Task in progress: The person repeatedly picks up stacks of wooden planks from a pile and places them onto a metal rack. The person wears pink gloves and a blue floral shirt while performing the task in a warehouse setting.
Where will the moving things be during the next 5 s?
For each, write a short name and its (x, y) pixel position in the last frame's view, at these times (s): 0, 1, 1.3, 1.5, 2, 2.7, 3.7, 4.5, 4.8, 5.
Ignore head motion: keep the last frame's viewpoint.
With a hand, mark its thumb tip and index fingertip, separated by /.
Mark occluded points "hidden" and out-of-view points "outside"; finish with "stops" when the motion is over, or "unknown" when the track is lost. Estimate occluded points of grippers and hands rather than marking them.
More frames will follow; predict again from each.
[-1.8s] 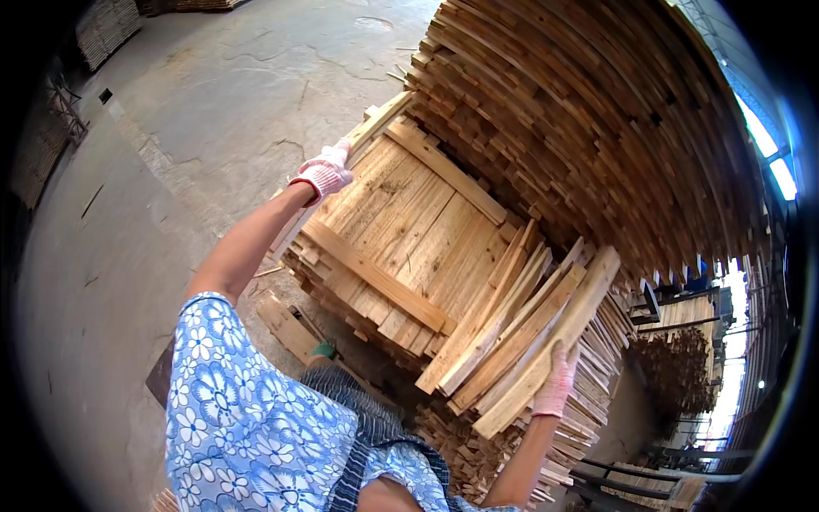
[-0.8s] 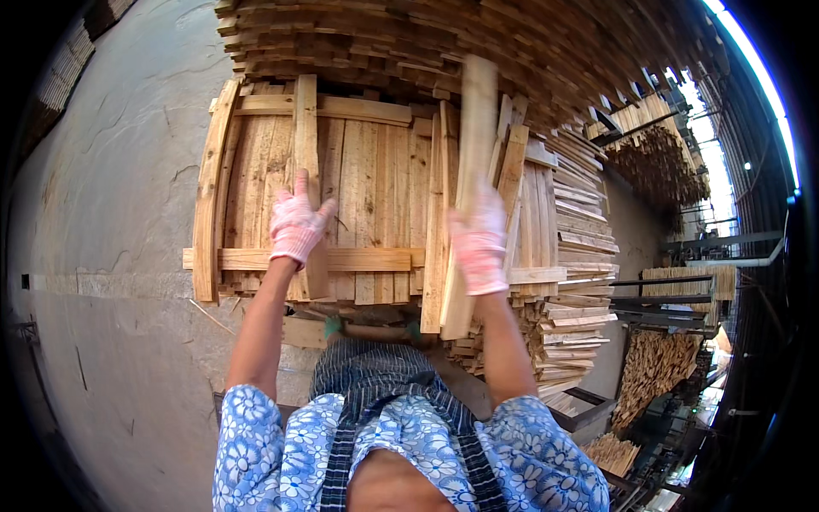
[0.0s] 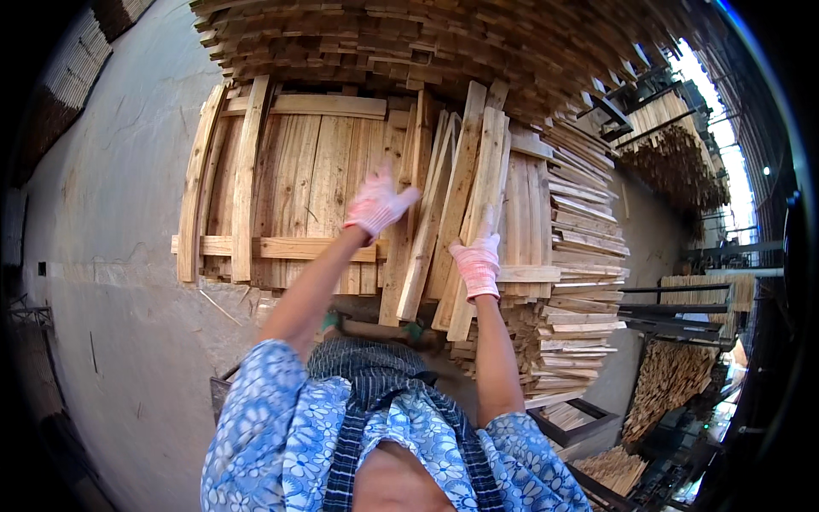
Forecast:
small bunch of pale planks: (481, 220) (523, 245) (372, 187) (355, 180) (259, 187) (322, 181) hidden hidden hidden hidden
brown knotty plank: (458, 192) (309, 190) (292, 183) (231, 184) stops
flat tan plank: hidden hidden hidden hidden hidden (403, 197) (403, 197) (423, 207) (322, 188) (296, 182)
flat pale plank: hidden hidden hidden hidden hidden hidden (484, 200) (509, 224) (511, 236) (510, 237)
left hand: (420, 191)/(384, 165) (319, 157)/(314, 155) (299, 164)/(282, 151) (255, 156)/(239, 144) (204, 175)/(200, 174) (202, 172)/(198, 182) (268, 177)/(255, 156) (430, 211)/(409, 175) (325, 169)/(313, 158) (304, 167)/(283, 160)
right hand: (457, 244)/(493, 208) (516, 259)/(537, 235) (364, 199)/(397, 152) (340, 184)/(375, 147) (240, 189)/(263, 144) (310, 183)/(316, 159) (461, 196)/(504, 182) (500, 214)/(529, 188) (501, 234)/(526, 205) (502, 228)/(527, 197)

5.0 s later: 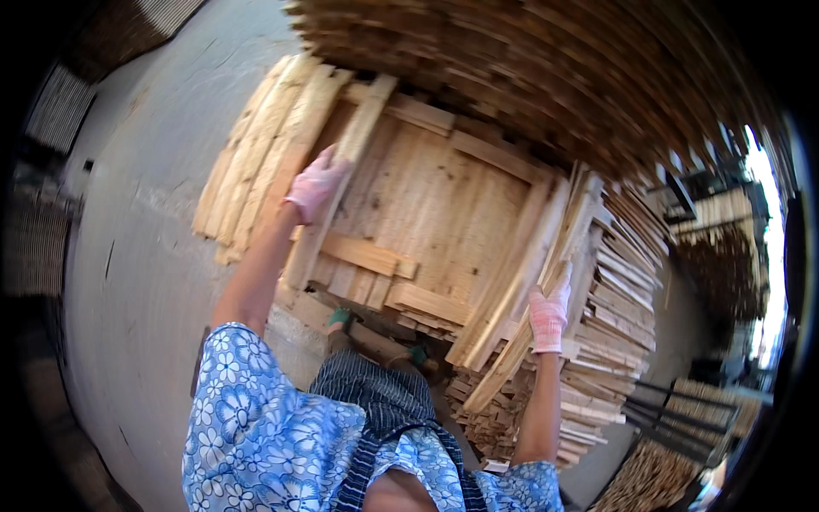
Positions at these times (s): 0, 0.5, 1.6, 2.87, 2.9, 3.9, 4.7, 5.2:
flat pale plank: (540, 297) (393, 205) hidden hidden hidden hidden hidden hidden
pair of narrow planks: (514, 275) (514, 275) (512, 268) (365, 189) (357, 185) hidden hidden hidden
left hand: (348, 163)/(332, 150) (335, 179)/(338, 141) (338, 188)/(335, 145) (296, 143)/(289, 123) (275, 133)/(266, 116) (366, 218)/(384, 187) (549, 366)/(525, 353) (543, 391)/(531, 376)
right hand: (535, 285)/(570, 260) (384, 197)/(406, 160) (507, 250)/(549, 241) (367, 169)/(409, 142) (359, 162)/(401, 139) (484, 239)/(507, 214) (548, 418)/(543, 426) (556, 423)/(538, 424)

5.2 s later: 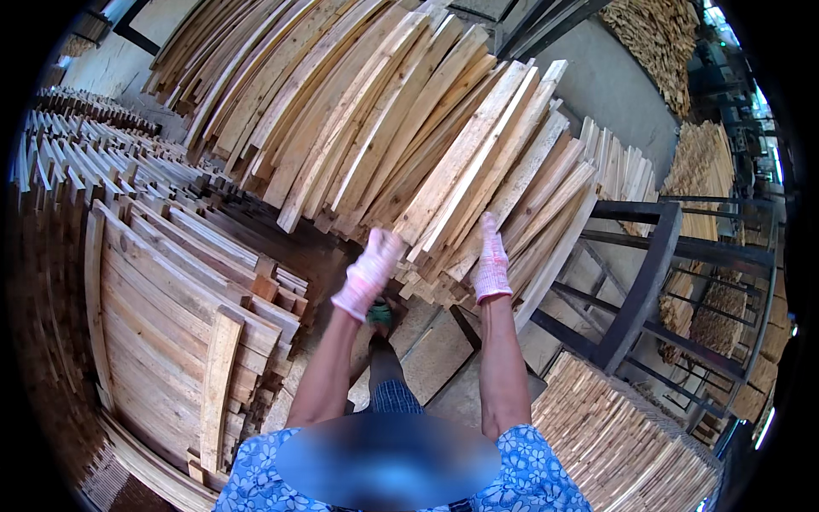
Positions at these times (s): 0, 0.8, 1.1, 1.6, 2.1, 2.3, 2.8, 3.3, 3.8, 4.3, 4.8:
bundle of wooden planks: (486, 166) (462, 252) (471, 243) (426, 204) (144, 366) (155, 366) (148, 375) stops
smooth pale plank: hidden hidden hidden hidden hidden hidden (148, 458) (169, 460) stops
narrow yellowish plank: hidden hidden hidden hidden hidden hidden hidden (163, 414) (163, 414) (164, 390) (155, 414)
flat yellowish plank: hidden hidden hidden hidden hidden hidden hidden hidden hidden (128, 336) (155, 353)
left hand: (408, 240)/(390, 235) (421, 335)/(417, 307) (453, 303)/(417, 259) (411, 401)/(343, 284) (192, 400)/(170, 395) (188, 406)/(169, 400) (188, 455)/(172, 453) (197, 472)/(180, 469) (183, 461)/(163, 455) (193, 390)/(163, 381) (184, 415)/(153, 401)
right hand: (487, 215)/(488, 224) (487, 321)/(467, 306) (482, 302)/(464, 285) (462, 347)/(439, 306) (181, 360)/(165, 321) (180, 347)/(163, 307) (173, 453)/(149, 415) (180, 448)/(165, 433) (166, 370)/(137, 324) (157, 337)/(139, 280) (175, 351)/(157, 306)

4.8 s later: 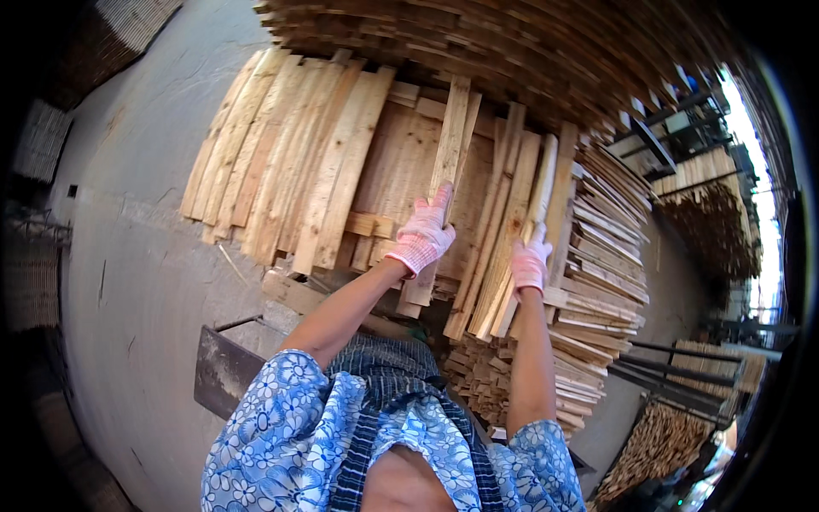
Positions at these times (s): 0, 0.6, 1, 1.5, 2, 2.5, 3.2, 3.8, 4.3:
narrow yellowish plank: (439, 189) (376, 165) (373, 162) (373, 162) (373, 162) (373, 162) (373, 162) (373, 162) hidden
flat yellowish plank: (532, 233) (422, 185) (397, 188) (406, 166) (404, 166) (394, 165) (394, 165) (394, 165) hidden
pair of long wooden slats: hidden hidden hidden hidden hidden (485, 194) (457, 222) (308, 173) (291, 180)
left hand: (445, 229)/(441, 185) (373, 195)/(370, 166) (202, 162)/(199, 160) (217, 160)/(206, 162) (216, 166)/(203, 164) (230, 152)/(217, 130) (447, 203)/(447, 210) (316, 194)/(295, 159) (303, 175)/(295, 146)
right hand: (513, 238)/(540, 226) (411, 188)/(444, 171) (391, 195)/(418, 178) (408, 169)/(425, 151) (401, 178)/(418, 159) (417, 182)/(424, 170) (469, 212)/(488, 198) (495, 228)/(521, 210) (505, 226)/(527, 211)

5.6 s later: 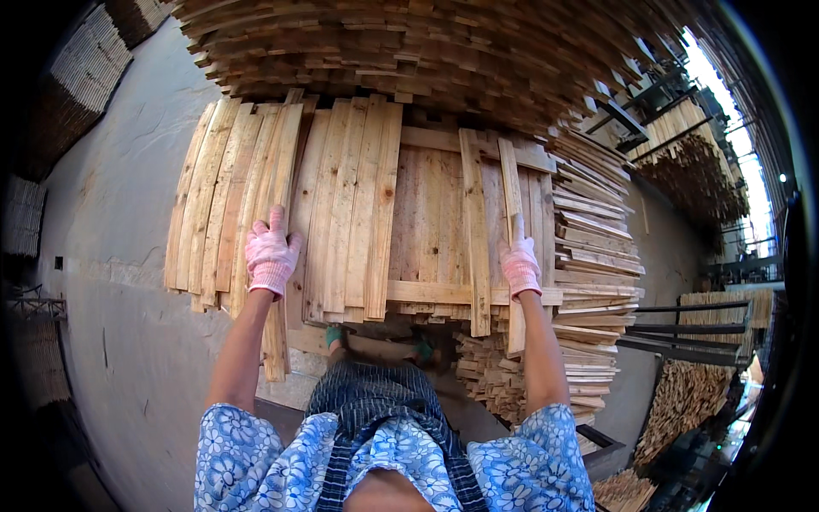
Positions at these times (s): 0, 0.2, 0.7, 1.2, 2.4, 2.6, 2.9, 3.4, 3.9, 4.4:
pair of long wooden slats: (276, 237) (276, 237) (243, 334) (284, 321) (287, 343) (243, 305) (282, 255) (283, 277) (283, 277) hidden
golden wooden slat: (514, 243) (475, 228) (327, 196) (309, 113) (277, 102) stops
left hand: (294, 237)/(275, 207) (296, 227)/(265, 200) (231, 333)/(245, 323) (283, 318)/(293, 298) (277, 336)/(291, 324) (268, 312)/(283, 296) (267, 292)/(249, 257) (300, 267)/(307, 227) (390, 120)/(404, 104) (536, 236)/(558, 214)
right hand: (497, 244)/(515, 215) (471, 228)/(490, 199) (352, 215)/(335, 184) (339, 145)/(320, 109) (326, 322)/(300, 293) (366, 339)/(333, 299) (367, 272)/(341, 251) (407, 208)/(395, 174) (524, 133)/(518, 111) (602, 278)/(606, 273)

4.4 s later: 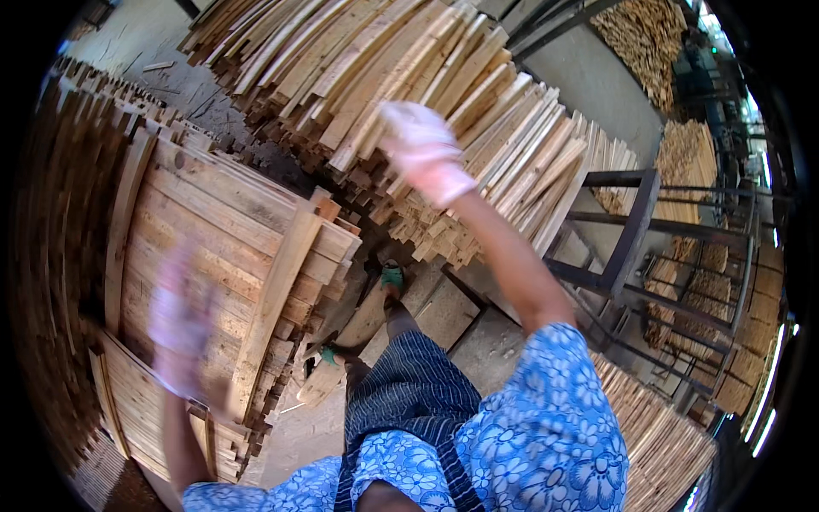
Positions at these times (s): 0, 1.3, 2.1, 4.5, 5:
bundle of wooden planks: (493, 147) (523, 164) (494, 218) (164, 451) (199, 285)
left hand: (212, 292)/(191, 245) (456, 212)/(442, 216) (438, 249)/(413, 232) (171, 457)/(156, 458) (184, 444)/(159, 452)
right hand: (387, 135)/(388, 119) (495, 198)/(538, 195) (487, 268)/(473, 258) (146, 442)/(131, 396) (155, 321)/(151, 242)

